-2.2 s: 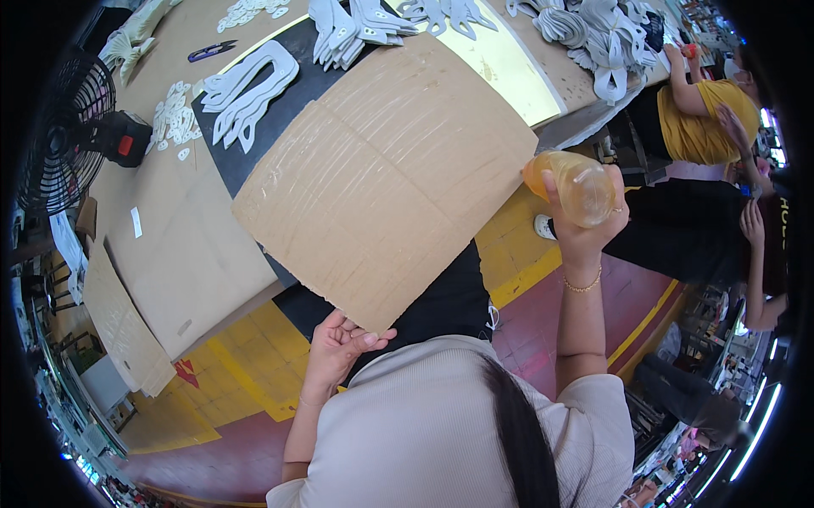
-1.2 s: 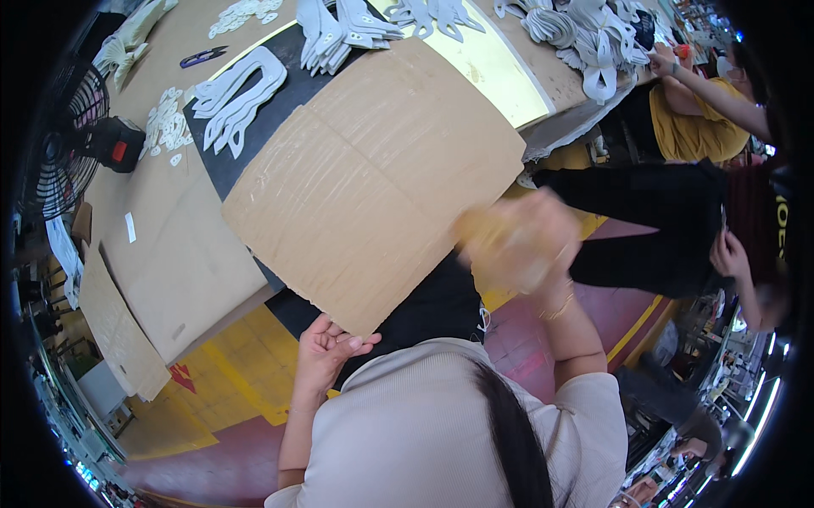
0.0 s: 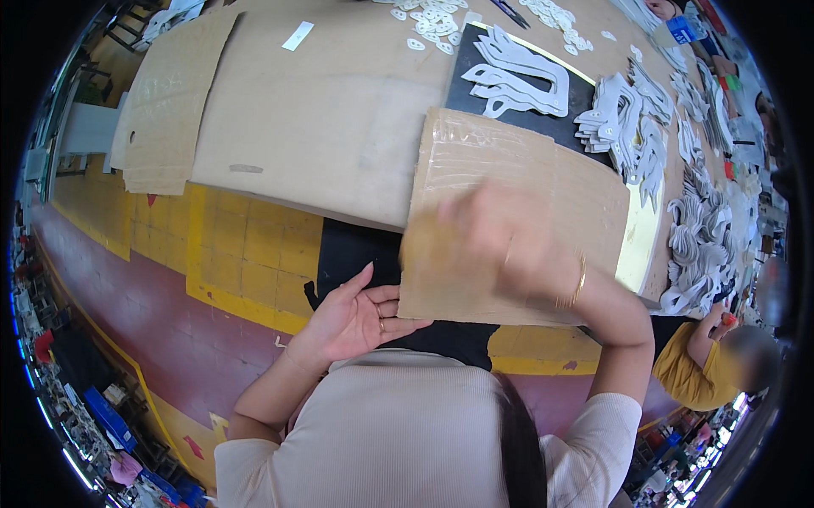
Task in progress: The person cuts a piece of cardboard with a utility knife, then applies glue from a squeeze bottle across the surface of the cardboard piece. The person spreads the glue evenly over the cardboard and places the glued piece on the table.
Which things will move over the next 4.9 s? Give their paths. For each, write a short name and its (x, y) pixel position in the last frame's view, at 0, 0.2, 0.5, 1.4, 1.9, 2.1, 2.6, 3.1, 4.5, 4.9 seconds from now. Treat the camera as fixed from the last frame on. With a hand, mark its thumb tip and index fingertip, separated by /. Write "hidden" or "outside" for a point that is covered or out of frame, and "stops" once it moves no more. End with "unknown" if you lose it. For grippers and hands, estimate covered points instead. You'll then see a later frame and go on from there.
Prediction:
brown cardboard sheet: (519, 218) (518, 220) (520, 218) (517, 224) (516, 224) (515, 223) (514, 224) (513, 225) (480, 230) (480, 228)
squeeze bottle of amber glue: (439, 251) (479, 200) (453, 333) (482, 302) (506, 238) (495, 339) (505, 346) (510, 351) (568, 199) (520, 336)
left hand: (368, 264)/(419, 288) (369, 263)/(419, 288) (368, 265)/(416, 290) (374, 269)/(419, 288) (392, 287)/(417, 291) (391, 286)/(416, 289) (390, 287)/(413, 287) (386, 286)/(406, 290) (341, 282)/(354, 287) (334, 279)/(347, 284)
right hand: (446, 248)/(460, 233) (455, 207)/(483, 185) (457, 296)/(465, 299) (477, 271)/(500, 273) (500, 231)/(520, 223) (494, 291)/(522, 313) (508, 293)/(533, 321) (517, 295)/(542, 324) (544, 208)/(568, 197) (524, 284)/(547, 310)

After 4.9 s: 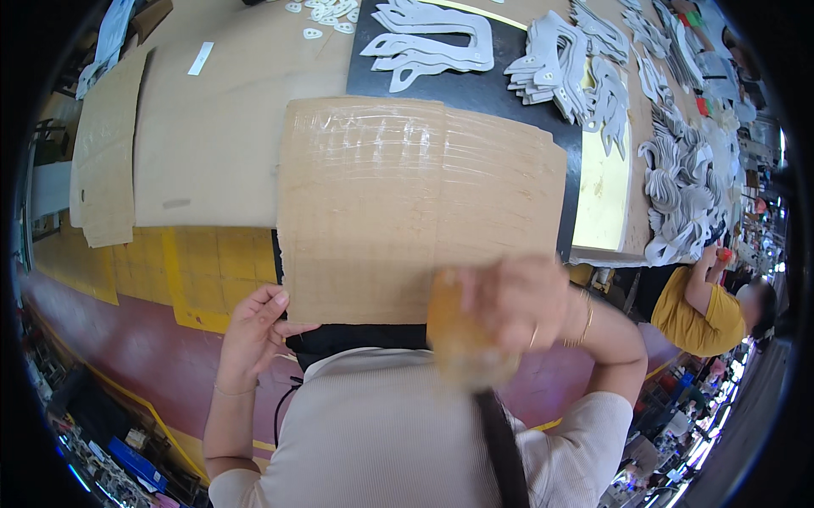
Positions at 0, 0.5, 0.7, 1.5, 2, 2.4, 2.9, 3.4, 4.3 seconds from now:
brown cardboard sheet: (422, 210) (417, 213) (413, 210) (402, 209) (398, 206) (401, 205) stops
squeeze bottle of amber glue: (467, 330) (471, 353) (521, 163) (490, 338) (542, 201) (562, 156) (552, 255) (542, 329) (651, 218)
left hand: (280, 292)/(295, 294) (276, 292)/(289, 295) (275, 291)/(288, 293) (260, 288)/(273, 292) (259, 288)/(271, 292) (259, 286)/(272, 290) (258, 286)/(272, 291) (257, 288)/(270, 292) (254, 289)/(277, 295)
right hand: (465, 271)/(495, 297) (473, 293)/(502, 327) (497, 184)/(522, 179) (489, 289)/(513, 306) (520, 202)/(546, 188) (529, 176)/(577, 141) (536, 241)/(564, 229) (535, 307)/(556, 289) (640, 213)/(674, 190)

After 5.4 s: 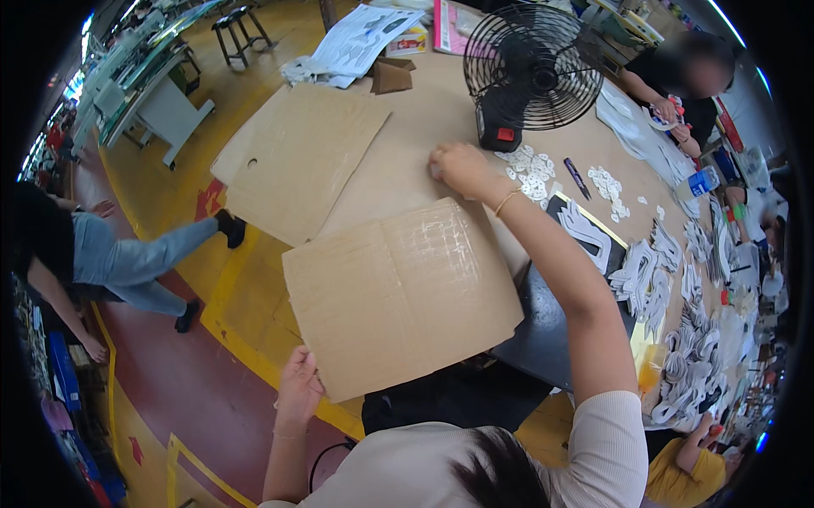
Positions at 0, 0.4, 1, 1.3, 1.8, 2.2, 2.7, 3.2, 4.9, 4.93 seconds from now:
brown cardboard sheet: (402, 296) (424, 279) (429, 279) (434, 280) (435, 279) (434, 275) (430, 277) (435, 282) (420, 267) (422, 266)
small white spreader strip: (431, 168) (479, 189) (444, 176) (411, 240) (391, 267) (375, 288) (405, 224) (434, 163) (479, 190) (482, 186)
left hand: (311, 352)/(319, 346) (375, 366)/(382, 350) (413, 368)/(422, 352) (415, 369)/(423, 355) (419, 371)/(425, 356) (420, 370)/(428, 357) (421, 369)/(429, 355) (426, 371)/(437, 365) (408, 358)/(416, 348) (409, 358)/(416, 347)
right hand: (442, 167)/(438, 166) (481, 186)/(479, 177) (450, 185)/(451, 182) (429, 242)/(429, 241) (428, 243)/(428, 238) (394, 312)/(394, 303) (435, 206)/(437, 204) (435, 173)/(438, 175) (476, 210)/(479, 210) (488, 186)/(492, 188)

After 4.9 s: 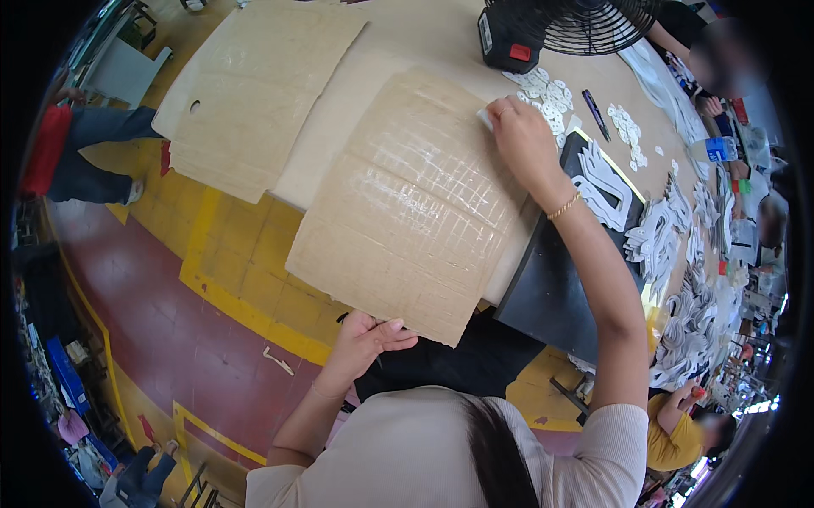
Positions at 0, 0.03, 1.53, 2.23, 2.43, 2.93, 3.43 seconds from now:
brown cardboard sheet: (407, 207) (409, 206) (411, 195) (414, 212) (416, 206) (392, 192) (402, 199)
small white spreader strip: (486, 117) (490, 113) (421, 309) (328, 268) (397, 297) (420, 290) hidden
left hand: (398, 319)/(405, 304) (399, 318)/(405, 302) (387, 312)/(391, 293) (394, 310)/(388, 277) (396, 307)/(391, 275) (372, 302)/(362, 275) (377, 313)/(368, 281)
right hand: (477, 139)/(480, 139) (493, 110)/(497, 113) (441, 325)/(430, 313) (356, 274)/(348, 267) (429, 314)/(413, 303) (440, 296)/(434, 286) (486, 131)/(489, 131)

